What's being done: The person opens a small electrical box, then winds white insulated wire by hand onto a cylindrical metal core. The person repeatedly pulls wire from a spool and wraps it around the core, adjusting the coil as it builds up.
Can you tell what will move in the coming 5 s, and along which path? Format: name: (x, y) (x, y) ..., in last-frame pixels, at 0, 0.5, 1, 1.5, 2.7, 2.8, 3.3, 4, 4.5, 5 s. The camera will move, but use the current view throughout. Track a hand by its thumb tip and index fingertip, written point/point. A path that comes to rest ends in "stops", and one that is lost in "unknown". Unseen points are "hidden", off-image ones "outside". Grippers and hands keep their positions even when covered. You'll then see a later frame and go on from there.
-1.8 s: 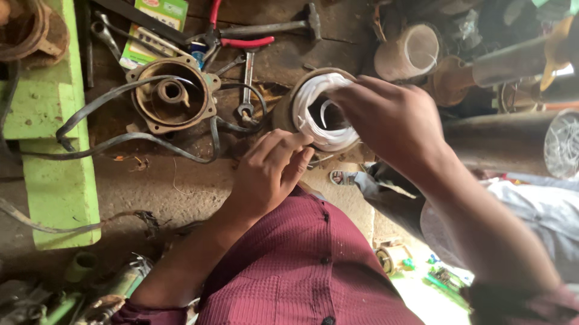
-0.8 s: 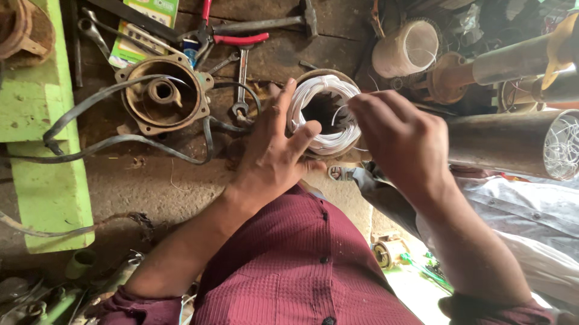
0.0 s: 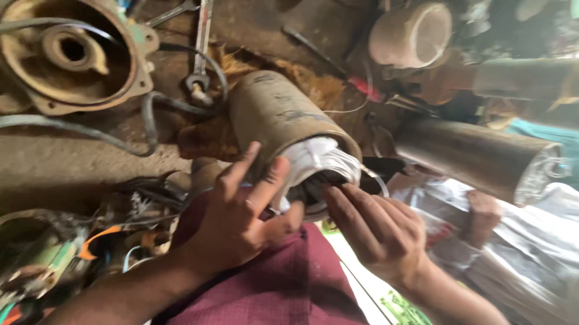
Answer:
cylindrical metal stator with white windings: (294, 140) (294, 143) (292, 130) (295, 121) (306, 122) (306, 122) (306, 122) (291, 131) (304, 148) (366, 241)
length of white insulated wire: (373, 176) (374, 171) (358, 178) (344, 184) (350, 228) (340, 229) (324, 215) (327, 194) (331, 199) (356, 259)
left hand: (294, 212)/(295, 211) (298, 205)/(294, 201) (303, 189)/(312, 167) (320, 199)/(325, 192) (310, 206)/(313, 193) (302, 208)/(305, 196) (295, 209)/(297, 195) (304, 210)/(320, 195) (322, 206)/(319, 201) (342, 235)/(327, 230)
right hand: (338, 208)/(333, 188) (330, 202)/(321, 185) (320, 144)/(325, 147) (321, 149)/(316, 142) (363, 277)/(382, 281) (404, 226)/(403, 219) (342, 157)/(340, 142) (322, 134)/(317, 137) (326, 147)/(321, 144) (327, 209)/(353, 192)

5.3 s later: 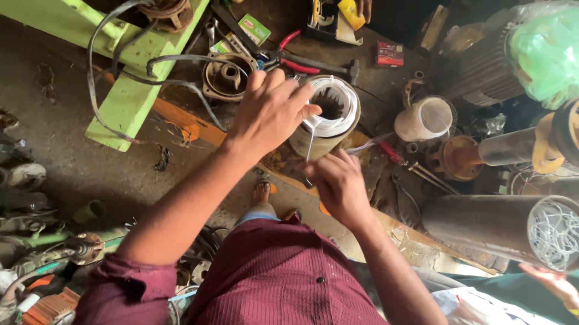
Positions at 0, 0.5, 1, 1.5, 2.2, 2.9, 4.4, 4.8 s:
length of white insulated wire: (311, 147) (321, 136) (320, 168) (307, 143) (341, 143) (317, 161) (312, 167) (284, 161)
dark metal wire snips: (404, 197) (404, 197) (404, 197) (404, 197) (404, 197) (398, 197) (299, 174) (309, 164)
left hand: (322, 99)/(302, 95) (333, 56)/(323, 74) (309, 131)/(309, 138) (293, 188)/(292, 172) (298, 138)/(299, 131) (278, 131)/(274, 120) (302, 142)/(306, 136) (284, 140)/(282, 144)
right hand: (314, 169)/(312, 163) (306, 170)/(299, 177) (317, 233)/(319, 224) (301, 169)/(298, 157) (328, 130)/(323, 128) (391, 194)/(408, 188) (314, 175)/(294, 176) (306, 166)/(297, 176)

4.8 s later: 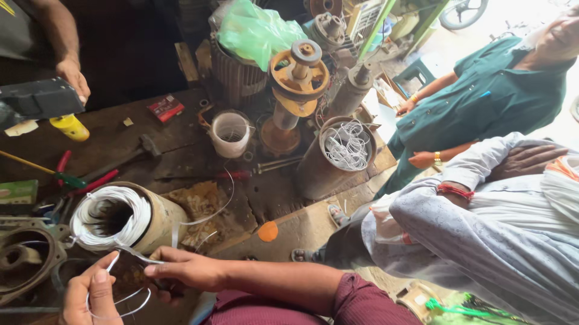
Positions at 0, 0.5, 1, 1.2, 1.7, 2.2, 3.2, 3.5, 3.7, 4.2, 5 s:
cylindrical metal stator with white windings: (125, 219) (125, 219) (125, 219) (125, 219) (125, 214) (113, 226) (107, 211) stops
length of white insulated wire: (127, 284) (134, 291) (130, 258) (157, 230) (194, 203) (194, 198) (116, 208) (131, 212) (132, 201) (94, 180) (147, 148)
dark metal wire snips: (149, 265) (225, 247) hidden hidden hidden hidden hidden hidden hidden hidden hidden
left hand: (101, 272)/(111, 272) (114, 263)/(123, 268) (179, 233)/(182, 227) (147, 225)/(131, 211) (161, 206)/(134, 218) (126, 262)/(102, 248) (85, 267)/(66, 238) (110, 263)/(106, 254) (113, 264)/(113, 254) (63, 246)/(61, 239) (120, 239)/(108, 240)
right hand: (150, 268)/(153, 281) (230, 254)/(233, 240) (195, 248)/(180, 232) (200, 237)/(194, 226) (213, 213)/(210, 209) (190, 209)/(189, 203) (142, 235)/(130, 231) (133, 261)/(119, 252) (118, 257)/(87, 250) (106, 172)/(81, 174) (118, 188)/(116, 187)

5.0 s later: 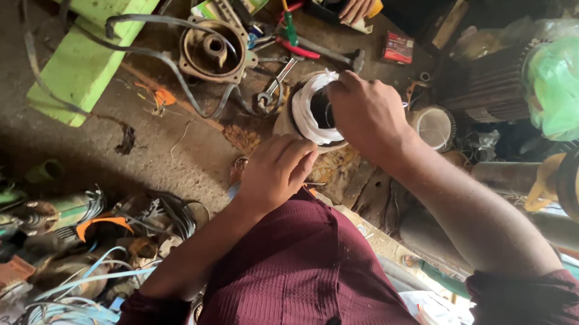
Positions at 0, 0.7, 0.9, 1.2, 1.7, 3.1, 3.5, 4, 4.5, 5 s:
cylindrical metal stator with white windings: (312, 113) (314, 115) (319, 115) (326, 120) (326, 120) (321, 121) (342, 122) (336, 127) (318, 116) (318, 116)
length of white insulated wire: (404, 107) (394, 155) (392, 170) (340, 178) (357, 196) (361, 171) (358, 177) (438, 211) (351, 206) (344, 181)
left hand: (316, 156)/(312, 149) (341, 158)/(351, 145) (343, 164)/(341, 161) (329, 180)/(326, 182) (328, 175)/(332, 171) (343, 163)/(349, 152) (361, 134)/(356, 133) (366, 127)/(333, 121) (332, 147)/(315, 152) (339, 217)/(329, 203)
right hand: (343, 107)/(340, 102) (343, 119)/(340, 116) (338, 122)/(331, 116) (340, 212)/(333, 205) (364, 178)/(359, 171) (341, 115)/(336, 115) (373, 186)/(358, 170) (388, 223)/(366, 216) (334, 241)/(336, 233) (332, 186)/(327, 163)

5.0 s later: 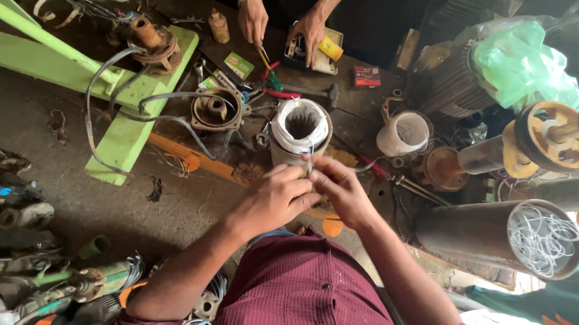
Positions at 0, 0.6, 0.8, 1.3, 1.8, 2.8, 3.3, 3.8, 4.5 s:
length of white insulated wire: (310, 162) (312, 132) (306, 127) (295, 129) (296, 135) (311, 131) (299, 147) (344, 154) (316, 165)
left hand: (317, 196)/(309, 189) (299, 150)/(293, 131) (299, 144)/(293, 127) (292, 144)/(291, 134) (285, 156)/(292, 147) (284, 144)/(279, 143) (271, 145)/(250, 160) (329, 152)/(327, 130) (285, 161)/(287, 167)
right hand: (312, 178)/(305, 161) (334, 151)/(328, 156) (340, 135)/(334, 142) (306, 152)/(306, 146) (306, 158)/(309, 151) (362, 117)/(358, 121) (340, 128)/(340, 132) (375, 205)/(392, 197) (364, 203)/(357, 201)

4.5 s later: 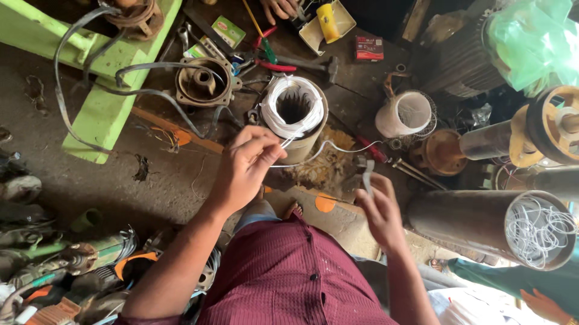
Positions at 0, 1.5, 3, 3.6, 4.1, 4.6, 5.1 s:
cylindrical metal stator with white windings: (294, 114) (294, 114) (289, 104) (287, 101) (280, 100) stops
length of white insulated wire: (312, 153) (282, 175) (334, 106) (338, 114) (316, 107) (324, 95) (328, 104)
dark metal wire snips: (367, 176) (343, 179) hidden hidden hidden hidden hidden
left hand: (279, 149)/(280, 153) (257, 173)/(258, 177) (275, 121)/(280, 120) (281, 134)/(284, 116) (260, 137)/(260, 120) (239, 109)/(242, 110) (232, 117)/(233, 115)
right hand: (360, 189)/(353, 186) (336, 190)/(344, 188) (288, 138)/(288, 117) (297, 140)/(294, 124) (279, 138)/(281, 128) (310, 118)/(306, 105) (284, 102)/(289, 103)

